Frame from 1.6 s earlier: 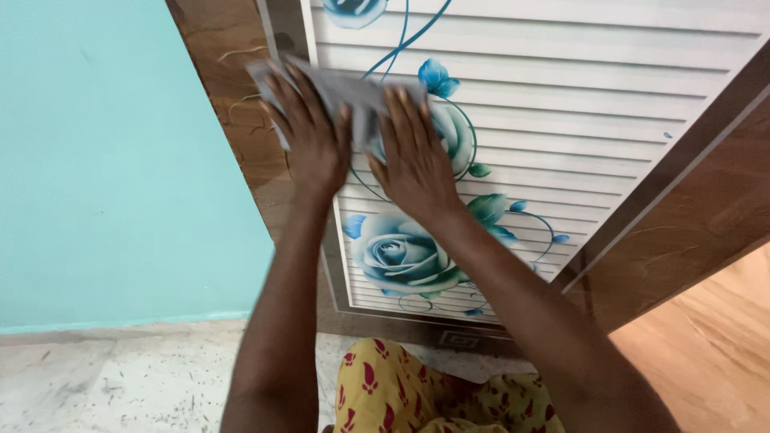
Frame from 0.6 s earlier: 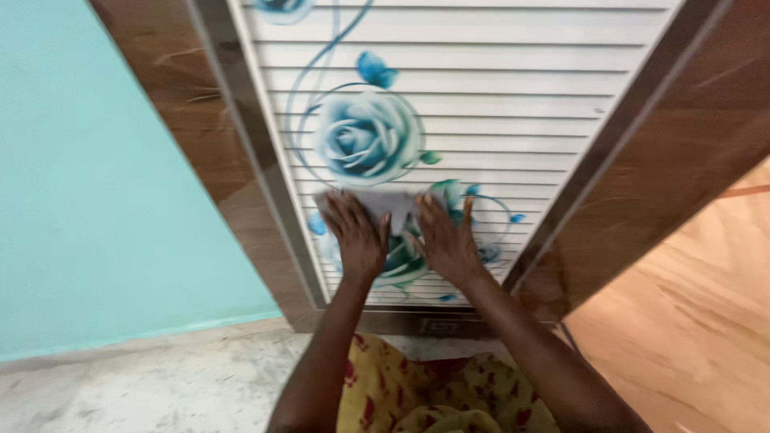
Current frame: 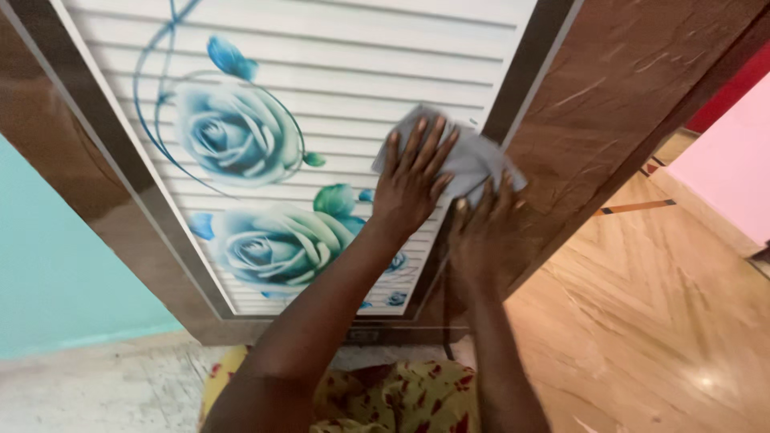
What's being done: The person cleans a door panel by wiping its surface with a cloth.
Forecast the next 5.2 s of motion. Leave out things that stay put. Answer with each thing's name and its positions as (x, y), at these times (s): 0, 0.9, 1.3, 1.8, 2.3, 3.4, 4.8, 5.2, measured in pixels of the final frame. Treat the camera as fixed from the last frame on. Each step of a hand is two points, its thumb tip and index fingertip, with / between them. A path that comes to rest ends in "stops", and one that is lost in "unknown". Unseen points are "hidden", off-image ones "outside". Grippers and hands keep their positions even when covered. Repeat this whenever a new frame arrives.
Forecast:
grey cleaning cloth: (455, 159) (418, 236) (549, 222) (485, 255) (397, 252) (389, 254) (328, 205) (370, 126)
left hand: (451, 177)/(452, 133) (361, 255)/(373, 233) (366, 246)/(365, 220) (364, 243)/(363, 210) (364, 251)/(357, 210) (363, 248)/(356, 209) (343, 242)/(317, 204) (400, 174)/(386, 130)
right hand: (461, 202)/(490, 182) (388, 254)/(404, 235) (501, 221)/(526, 209) (449, 253)/(472, 243) (383, 265)/(381, 249) (380, 270)/(384, 255) (345, 242)/(345, 208) (429, 193)/(463, 163)

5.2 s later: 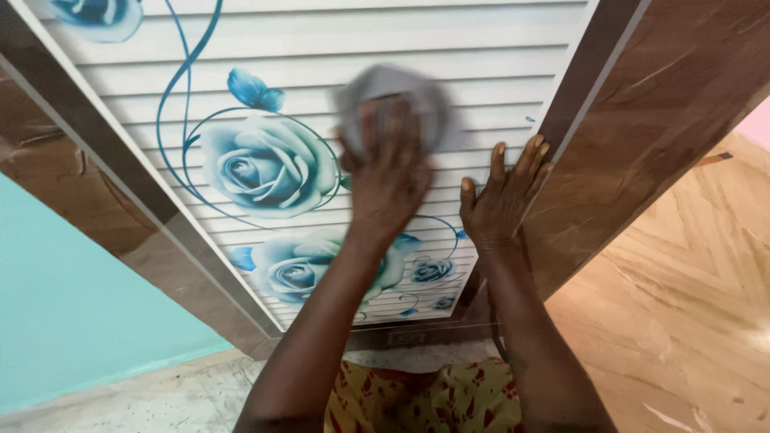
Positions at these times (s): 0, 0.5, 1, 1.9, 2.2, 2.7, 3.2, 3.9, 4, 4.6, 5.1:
grey cleaning cloth: (395, 111) (372, 123) (72, 183) (290, 55) outside (414, 150) (503, 128) (471, 122) (401, 143) (689, 54) (429, 190)
left hand: (432, 162)/(413, 114) (399, 172)/(389, 127) (124, 167)/(64, 181) (334, 108)/(304, 57) (45, 140)/outside (419, 185)/(414, 143) (379, 201)/(381, 162) (356, 169)/(322, 120) (352, 168)/(320, 117) (358, 171)/(320, 122) (332, 176)/(316, 123)
right hand: (466, 179)/(503, 143) (479, 178)/(512, 141) (479, 180)/(514, 144) (476, 179)/(510, 145) (472, 177)/(506, 142) (450, 197)/(473, 168) (468, 163)/(519, 123) (431, 151)/(459, 113) (397, 169)/(399, 133) (628, 74)/(684, 48) (425, 203)/(420, 179)

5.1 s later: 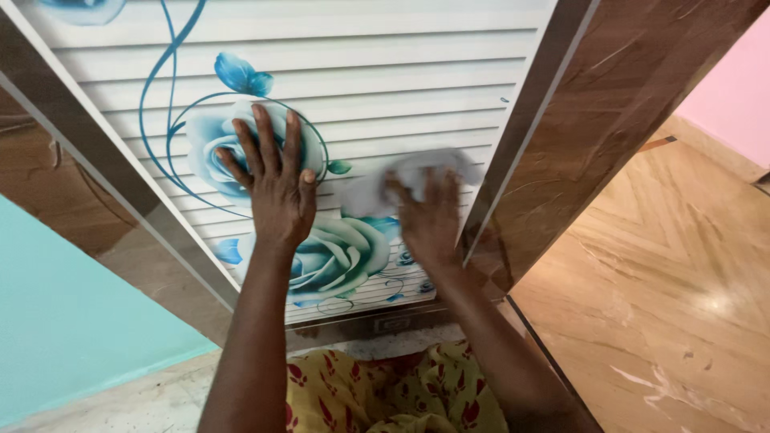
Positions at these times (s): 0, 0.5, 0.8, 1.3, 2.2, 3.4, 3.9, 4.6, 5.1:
grey cleaning cloth: (409, 180) (566, 214) (465, 197) (548, 123) (400, 199) (409, 215) (403, 248) (442, 127) (405, 256)
left hand: (312, 168)/(291, 115) (330, 166)/(288, 116) (342, 164)/(303, 113) (324, 155)/(288, 121) (388, 233)/(389, 207) (396, 241)/(355, 219) (401, 274)/(371, 245) (443, 162)/(419, 114) (398, 287)/(380, 253)
right hand: (406, 194)/(399, 170) (549, 207)/(564, 212) (434, 205)/(473, 193) (493, 144)/(524, 119) (408, 227)/(421, 196) (410, 229)/(436, 194) (411, 267)/(429, 243) (465, 157)/(498, 117) (408, 275)/(435, 244)

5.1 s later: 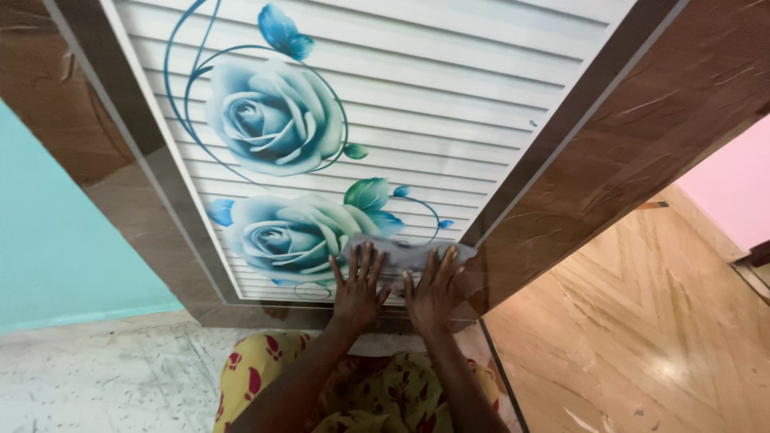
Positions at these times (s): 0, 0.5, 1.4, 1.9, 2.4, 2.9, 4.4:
grey cleaning cloth: (405, 256) (427, 107) (328, 158) (266, 213) (252, 214) (145, 149) (443, 254)
left hand: (392, 284)/(382, 249) (400, 132)/(382, 91) (339, 190)/(288, 149) (267, 225)/(225, 200) (259, 229)/(205, 204) (152, 164)/(76, 147) (429, 267)/(432, 240)
right hand: (404, 274)/(435, 251) (428, 136)/(449, 104) (329, 182)/(339, 144) (280, 233)/(275, 202) (277, 241)/(270, 211) (190, 181)/(164, 150) (442, 274)/(468, 252)

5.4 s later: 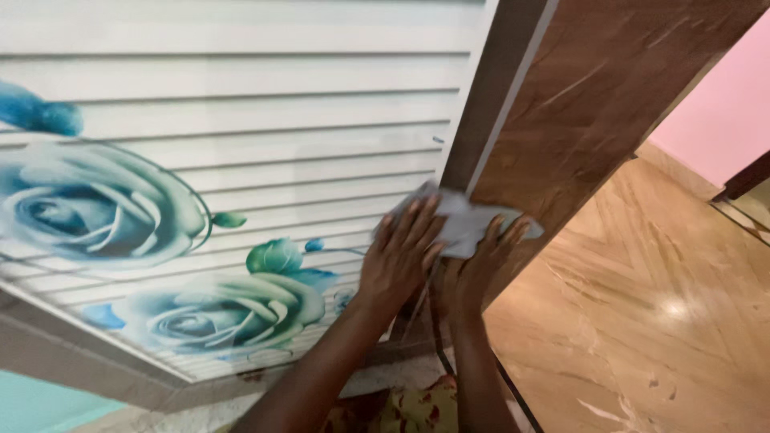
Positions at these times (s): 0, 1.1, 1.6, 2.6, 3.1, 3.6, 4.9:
grey cleaning cloth: (460, 224) (315, 247) (387, 235) (392, 239) (277, 252) (358, 251) (310, 251)
left hand: (444, 244)/(442, 209) (293, 269)/(267, 250) (370, 294)/(357, 246) (381, 302)/(365, 252) (286, 273)/(216, 238) (354, 289)/(311, 245) (321, 298)/(247, 243)
right hand: (455, 223)/(503, 190) (354, 276)/(351, 231) (407, 249)/(418, 212) (408, 243)/(443, 210) (310, 296)/(329, 247) (375, 260)/(419, 217) (346, 271)/(371, 234)

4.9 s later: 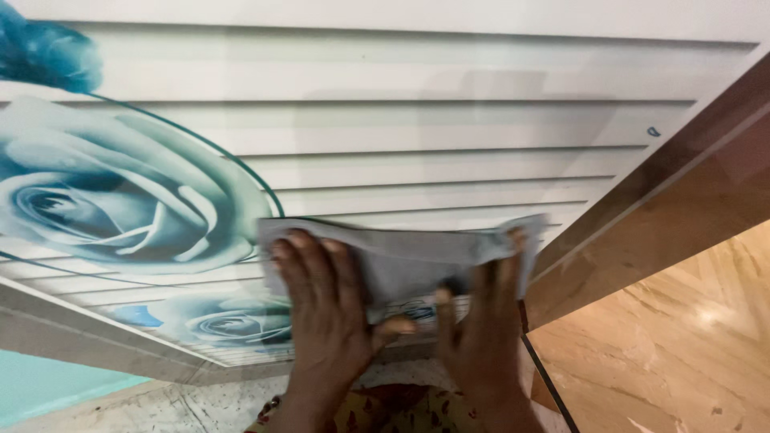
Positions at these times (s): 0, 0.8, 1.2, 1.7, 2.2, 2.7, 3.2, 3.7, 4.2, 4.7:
grey cleaning cloth: (403, 260) (426, 284) (464, 262) (519, 217) (432, 282) (356, 200) (321, 287) (173, 226) (198, 292) outside
left hand: (413, 326)/(326, 243) (419, 317)/(373, 265) (450, 306)/(388, 235) (490, 260)/(479, 185) (419, 313)/(384, 257) (353, 242)/(283, 172) (329, 315)/(277, 267) (194, 250)/(45, 202) (215, 298)/(129, 265) outside
right hand: (445, 291)/(484, 244) (456, 317)/(477, 297) (474, 293)/(541, 253) (532, 250)/(641, 208) (451, 311)/(502, 260) (379, 237)/(395, 188) (345, 318)/(354, 275) (240, 265)/(206, 214) (258, 328)/(236, 284) outside

